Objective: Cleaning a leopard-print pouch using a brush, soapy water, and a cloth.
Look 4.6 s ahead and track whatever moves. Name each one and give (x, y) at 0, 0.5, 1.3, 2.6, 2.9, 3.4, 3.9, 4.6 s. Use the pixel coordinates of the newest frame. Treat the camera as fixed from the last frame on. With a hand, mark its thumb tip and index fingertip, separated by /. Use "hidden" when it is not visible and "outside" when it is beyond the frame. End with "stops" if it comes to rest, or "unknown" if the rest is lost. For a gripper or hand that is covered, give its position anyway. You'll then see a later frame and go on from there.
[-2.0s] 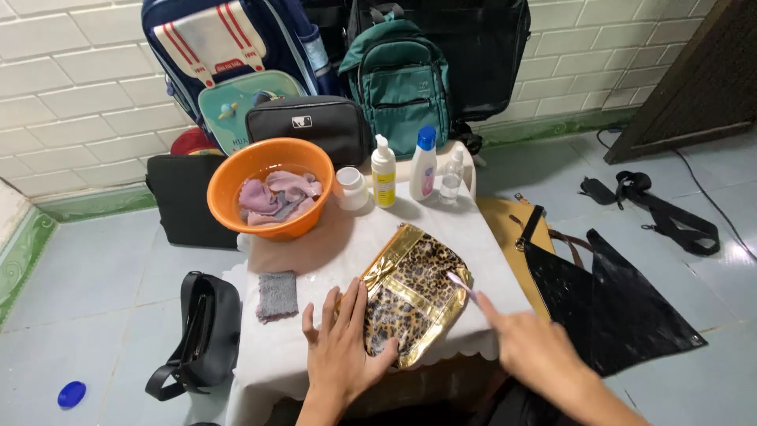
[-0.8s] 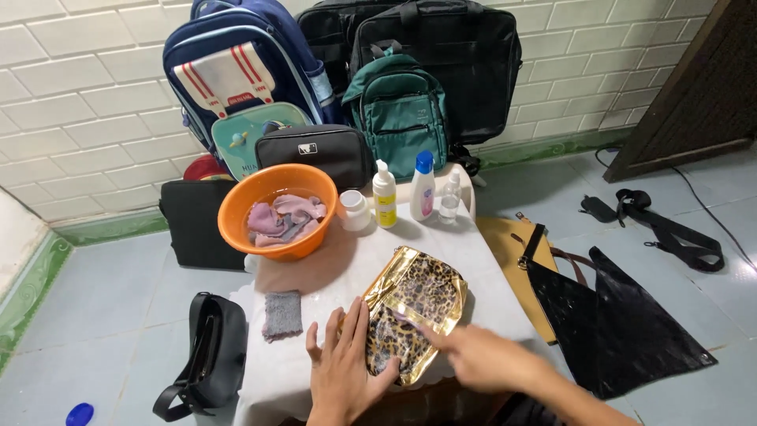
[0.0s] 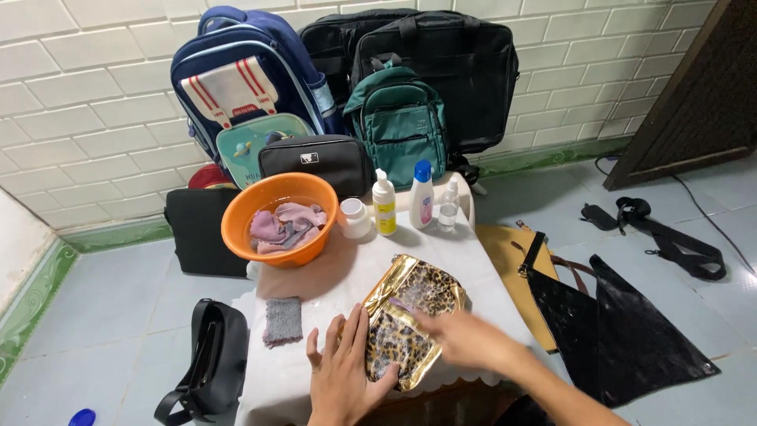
leopard-print pouch with gold trim: (413, 319) (413, 319) (413, 319) (358, 304) (381, 299) (401, 297) (376, 292) (368, 290)
purple and white toothbrush: (422, 318) (422, 319) (449, 287) (447, 296) (453, 344) (448, 336) (449, 325) (426, 346)
left hand: (395, 365)/(359, 313) (395, 367)/(360, 313) (394, 367)/(359, 314) (404, 345)/(405, 319) (388, 348)/(395, 338) (401, 339)/(376, 334) (390, 333)/(377, 321) (378, 335)/(384, 340)
right hand: (442, 338)/(409, 314) (445, 340)/(413, 306) (454, 304)/(449, 271) (466, 311)/(444, 290) (476, 361)/(451, 345) (471, 368)/(452, 332) (464, 351)/(451, 323) (458, 378)/(422, 330)

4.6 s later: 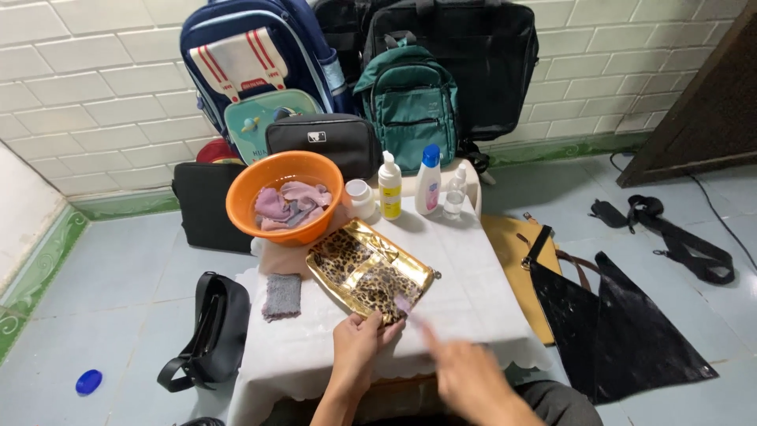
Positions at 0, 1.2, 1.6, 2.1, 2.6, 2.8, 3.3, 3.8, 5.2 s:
purple and white toothbrush: (422, 329) (395, 317) (390, 311) (394, 325) (414, 325) (414, 324) (411, 347) (434, 325) (402, 304)
right hand: (451, 363)/(420, 313) (418, 339)/(394, 317) (412, 336)/(389, 304) (420, 345)/(388, 326) (444, 345)/(411, 320) (454, 333)/(422, 307) (430, 373)/(407, 333) (457, 366)/(440, 322) (427, 318)/(388, 301)

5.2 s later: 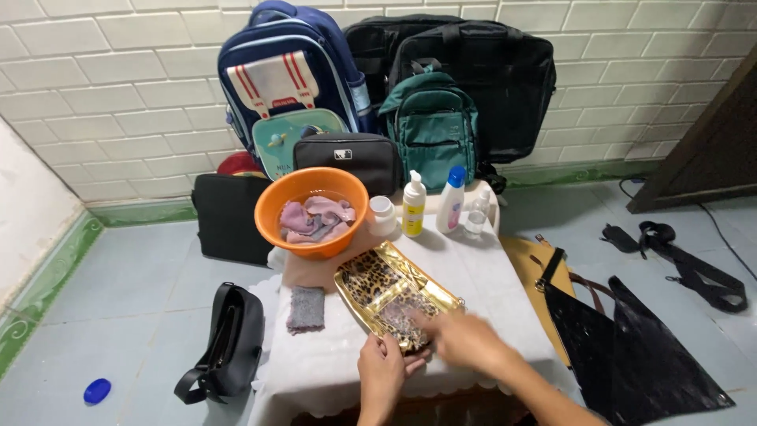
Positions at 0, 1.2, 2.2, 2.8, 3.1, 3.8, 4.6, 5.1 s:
purple and white toothbrush: (423, 322) (398, 281) (444, 329) (436, 356) (439, 363) (450, 345) (432, 352) (422, 330)
right hand: (449, 337)/(408, 318) (415, 299)/(386, 265) (468, 341)/(423, 321) (457, 374)/(429, 351) (468, 384)/(438, 361) (477, 385)/(447, 330) (451, 383)/(428, 344) (446, 357)/(411, 316)

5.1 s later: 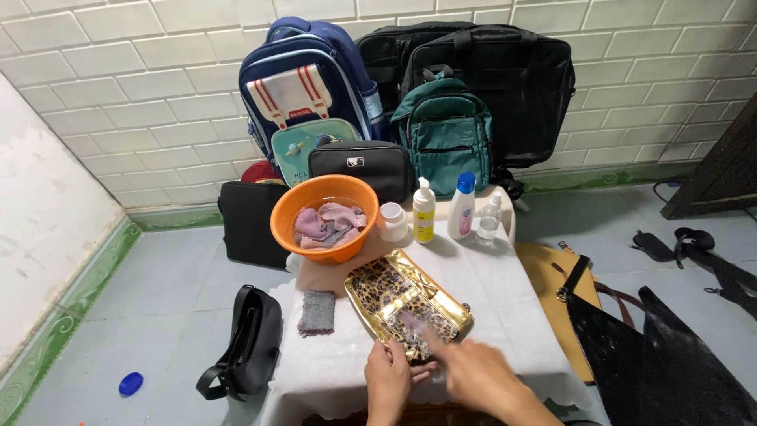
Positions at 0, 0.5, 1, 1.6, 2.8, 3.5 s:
purple and white toothbrush: (432, 340) (420, 310) (397, 319) (415, 296) (459, 332) (441, 350)
right hand: (455, 368)/(421, 325) (439, 331)/(414, 304) (413, 334)/(389, 323) (435, 324)/(412, 290) (484, 383)/(455, 330) (456, 373)/(434, 346)

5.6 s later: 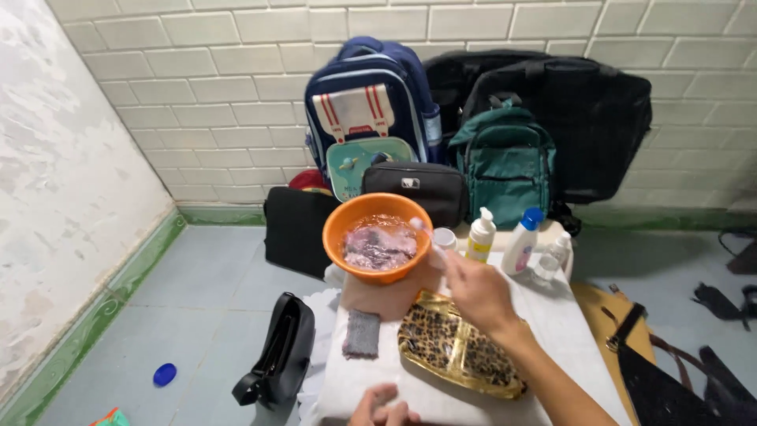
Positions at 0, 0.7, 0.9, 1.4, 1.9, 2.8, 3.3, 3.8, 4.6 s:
purple and white toothbrush: (444, 254) (542, 334) (541, 334) (537, 322) stops
pink and grey cloth: (371, 246) (371, 246) (371, 246) (373, 251) (371, 241) (366, 245) (364, 225) stops
right hand: (450, 270)/(445, 275) (544, 348)/(549, 336) (545, 346)/(555, 329) (404, 249)/(397, 235) (384, 244)/(387, 239) (378, 239)/(382, 241) (375, 217)/(380, 219) (381, 220)/(385, 219) (381, 216)/(380, 210)

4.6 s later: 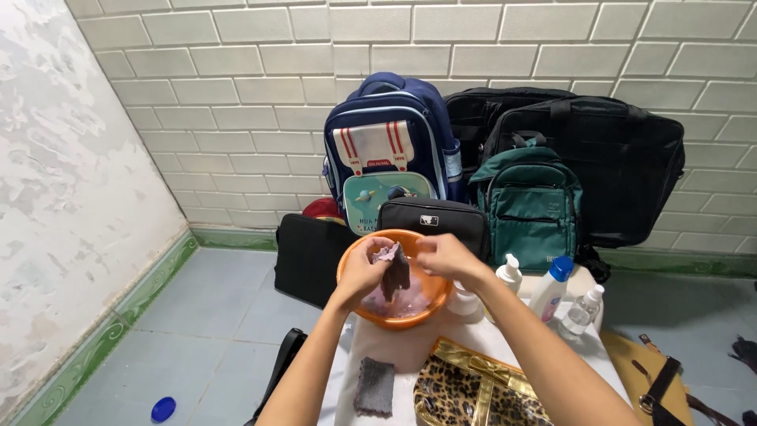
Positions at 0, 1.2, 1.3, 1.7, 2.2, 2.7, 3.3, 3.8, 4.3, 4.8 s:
pink and grey cloth: (393, 267) (394, 263) (389, 259) (392, 273) (396, 272) (374, 245) (390, 277) (377, 319) (398, 373) outside
left hand: (393, 260)/(395, 245) (397, 263)/(400, 273) (401, 265)/(398, 276) (399, 267)/(393, 278) (381, 272)/(382, 269) (385, 252)/(371, 268) (388, 292)/(390, 295) (362, 290)/(373, 308) (398, 350)/(400, 352) (425, 405)/(413, 373)
right hand: (411, 257)/(409, 250) (391, 252)/(397, 251) (396, 253)/(395, 246) (404, 280)/(387, 256) (405, 285)/(406, 282) (398, 241)/(392, 228) (403, 266)/(400, 265) (394, 328)/(383, 320) (429, 359)/(421, 363) (482, 388)/(473, 365)

